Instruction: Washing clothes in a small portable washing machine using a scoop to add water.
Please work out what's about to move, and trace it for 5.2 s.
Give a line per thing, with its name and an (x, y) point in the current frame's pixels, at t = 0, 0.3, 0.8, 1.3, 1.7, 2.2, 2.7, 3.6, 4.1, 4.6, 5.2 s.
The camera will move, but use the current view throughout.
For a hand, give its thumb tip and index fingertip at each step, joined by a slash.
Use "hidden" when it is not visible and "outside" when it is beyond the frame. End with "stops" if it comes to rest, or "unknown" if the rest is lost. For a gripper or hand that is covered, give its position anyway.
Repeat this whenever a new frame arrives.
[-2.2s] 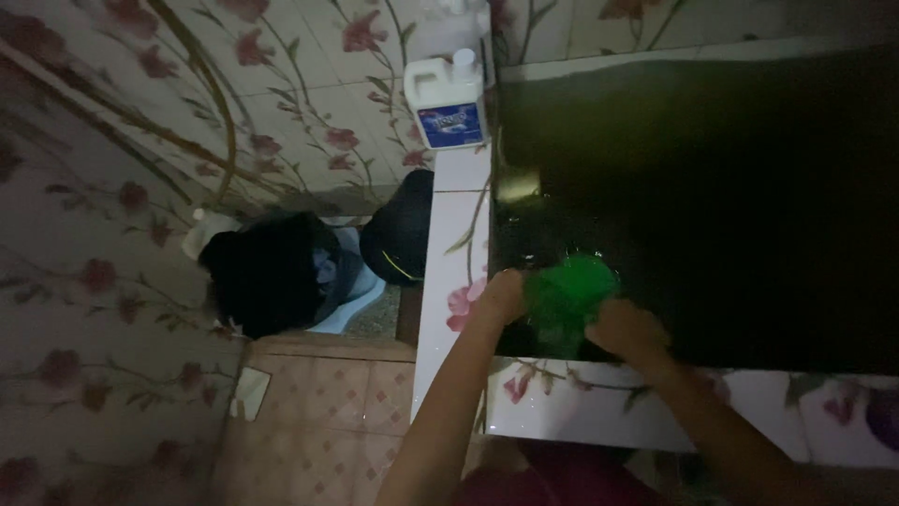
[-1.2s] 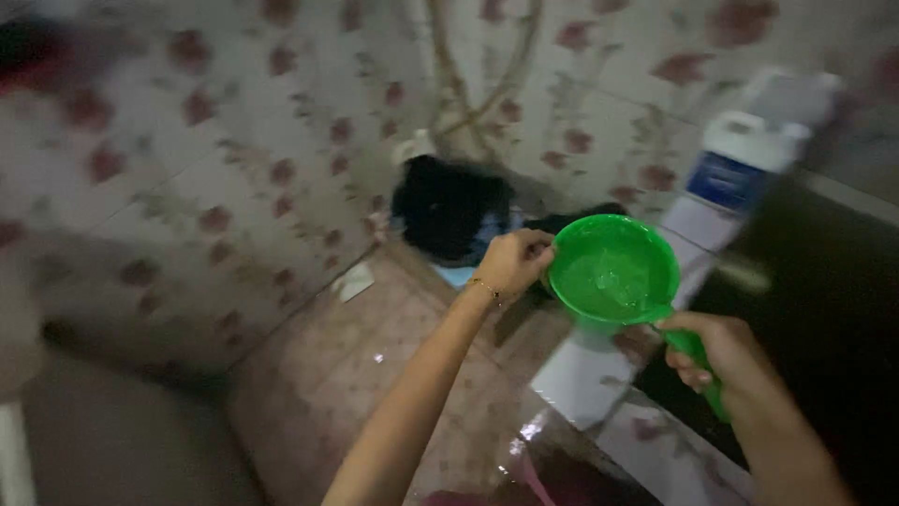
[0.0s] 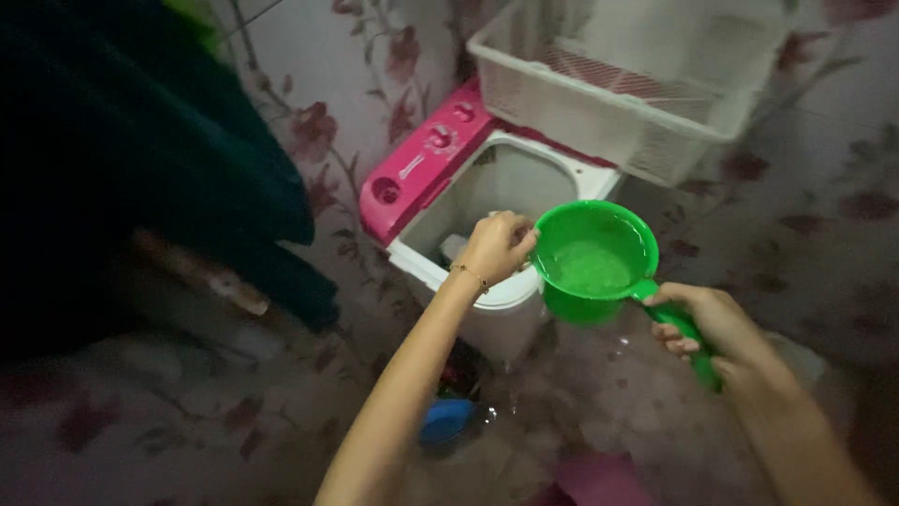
green plastic water scoop: (597, 261) (528, 205) (524, 144) (499, 125) (535, 177) (866, 345) outside outside outside outside (832, 439)
left hand: (536, 235)/(530, 230) (475, 206)/(471, 201) (474, 157)/(468, 137) (452, 144)/(448, 136) (494, 147)/(492, 145) (824, 398)/(810, 373) outside outside outside outside (762, 338)/(752, 334)
right hand: (656, 296)/(655, 303) (576, 232)/(573, 243) (544, 193)/(563, 175) (532, 183)/(543, 167) (566, 234)/(571, 236) (798, 412)/(803, 431) outside outside outside outside outside

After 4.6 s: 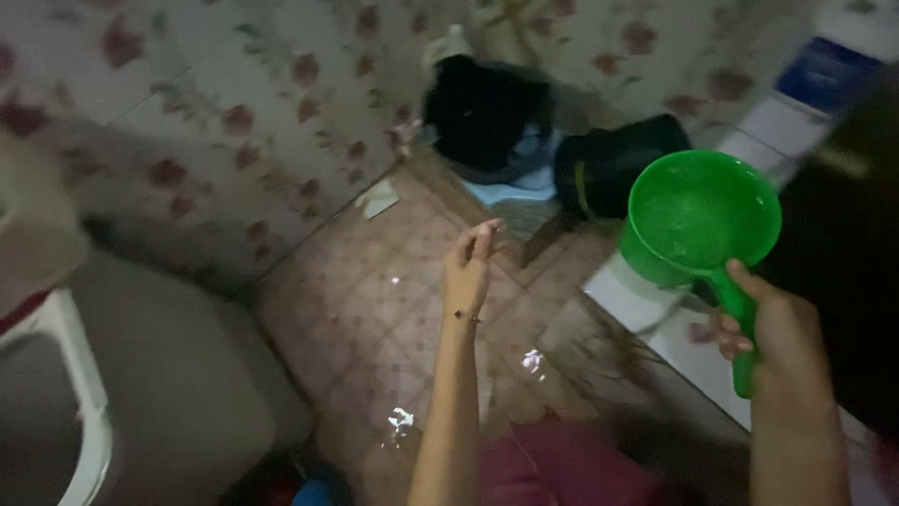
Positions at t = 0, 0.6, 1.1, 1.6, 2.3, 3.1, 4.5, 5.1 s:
green plastic water scoop: (701, 225) (301, 260) (21, 357) outside outside (59, 338) (773, 317) (693, 323)
left hand: (484, 227)/(497, 223) (201, 274)/(220, 269) outside outside outside outside (691, 305)/(721, 287) (670, 303)/(690, 280)
right hand: (728, 261)/(721, 280) (344, 275)/(368, 295) (85, 342)/(108, 342) outside outside (159, 350)/(176, 346) (732, 381)/(750, 380) (702, 347)/(701, 361)

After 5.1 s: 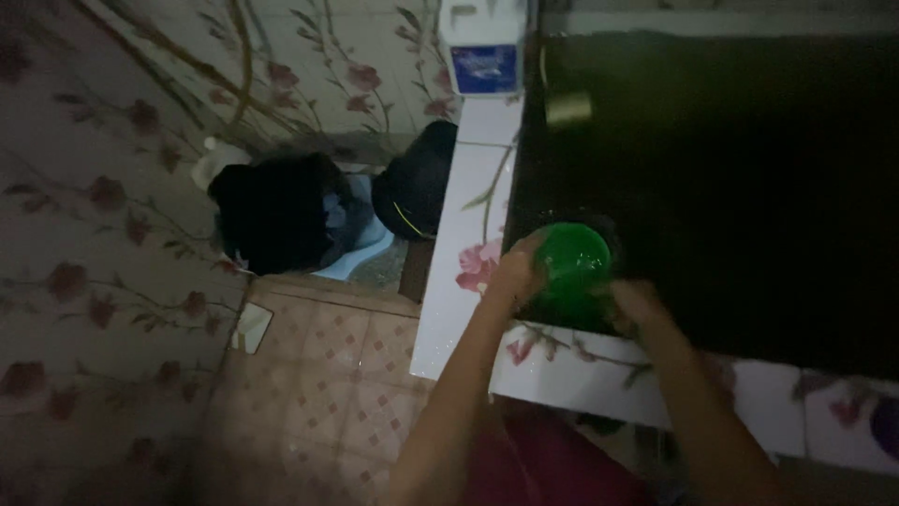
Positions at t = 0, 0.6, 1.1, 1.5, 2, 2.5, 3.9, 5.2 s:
green plastic water scoop: (573, 267) (475, 245) (167, 424) outside outside outside outside (236, 373)
left hand: (545, 262)/(547, 230) (409, 251)/(410, 227) (105, 477)/(105, 447) outside outside outside outside (190, 417)/(165, 392)
right hand: (592, 285)/(600, 295) (513, 286)/(528, 301) (232, 429)/(252, 428) outside outside outside outside (311, 406)/(325, 401)

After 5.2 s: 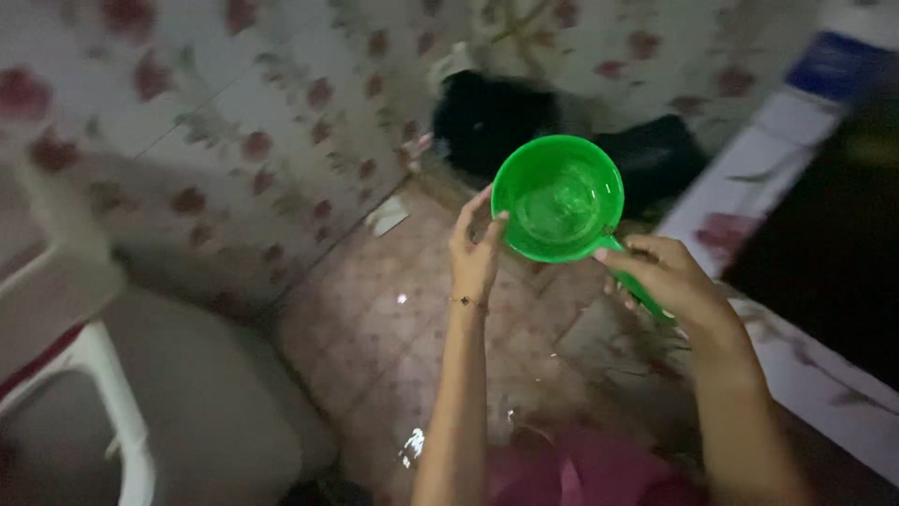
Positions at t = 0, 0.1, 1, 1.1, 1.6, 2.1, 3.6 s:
green plastic water scoop: (559, 202) (625, 199) (824, 261) (802, 266) (830, 232) (706, 199) (34, 481)
left hand: (504, 216)/(493, 189) (567, 209)/(557, 181) (717, 287)/(706, 226) (713, 285)/(705, 225) (674, 231)/(672, 217) (560, 216)/(574, 207) outside/(60, 503)
right hand: (602, 258)/(603, 265) (662, 259)/(661, 271) (787, 318)/(804, 328) (769, 311)/(789, 321) (868, 260)/(843, 280) (762, 224)/(753, 252) (68, 443)/(79, 448)

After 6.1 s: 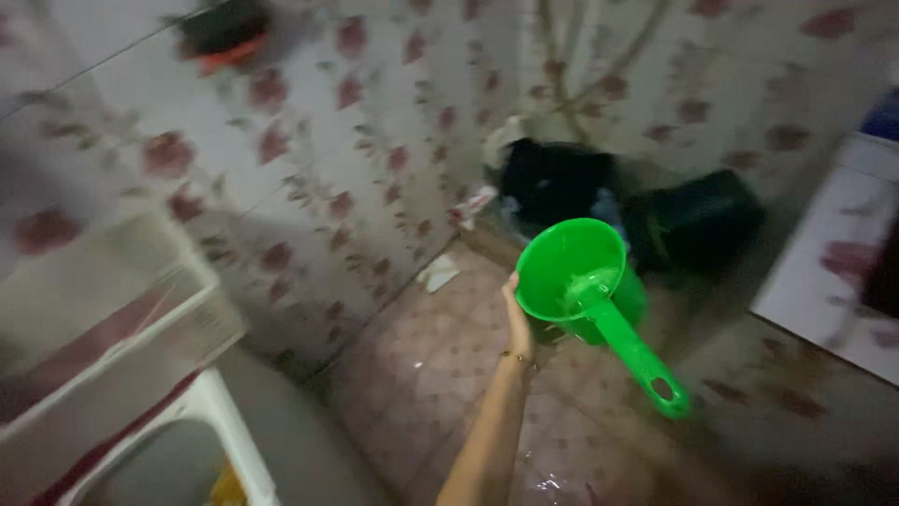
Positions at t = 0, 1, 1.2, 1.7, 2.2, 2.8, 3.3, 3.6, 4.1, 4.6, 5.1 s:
green plastic water scoop: (580, 285) outside outside outside (792, 213) (455, 277) (212, 402) (114, 477) (71, 493) outside (143, 477)
left hand: (508, 277)/(527, 270) (806, 276)/(806, 264) (786, 287)/(792, 268) (768, 250)/(769, 247) (710, 199)/(696, 202) (402, 294)/(392, 278) (159, 456)/(139, 446) outside outside outside outside

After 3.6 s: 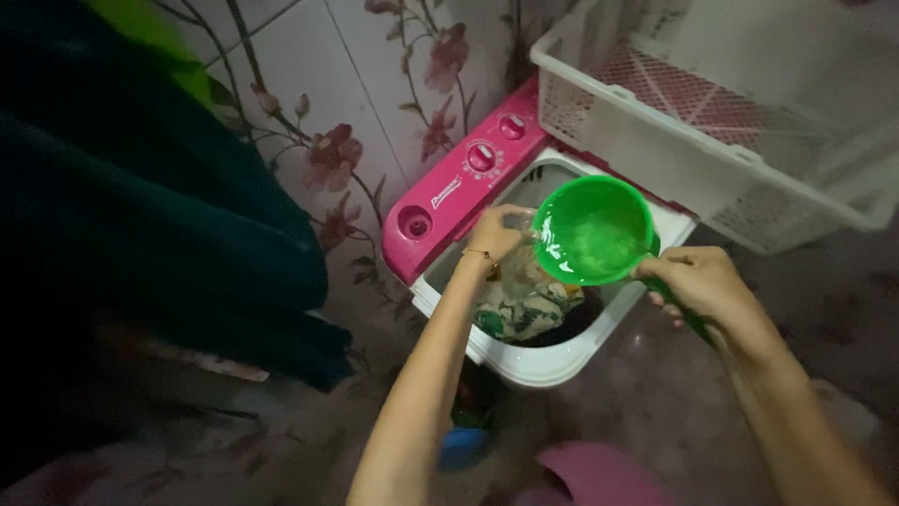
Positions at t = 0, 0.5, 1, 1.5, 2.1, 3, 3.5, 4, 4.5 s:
green plastic water scoop: (596, 233) (566, 196) (550, 180) (607, 265) outside hidden outside outside hidden
left hand: (536, 236)/(531, 213) (515, 210)/(503, 195) (489, 202)/(482, 192) (569, 224)/(572, 207) outside unknown
right hand: (642, 267)/(645, 283) (586, 243)/(605, 224) (577, 257)/(590, 231) (632, 327)/(645, 341) outside unknown

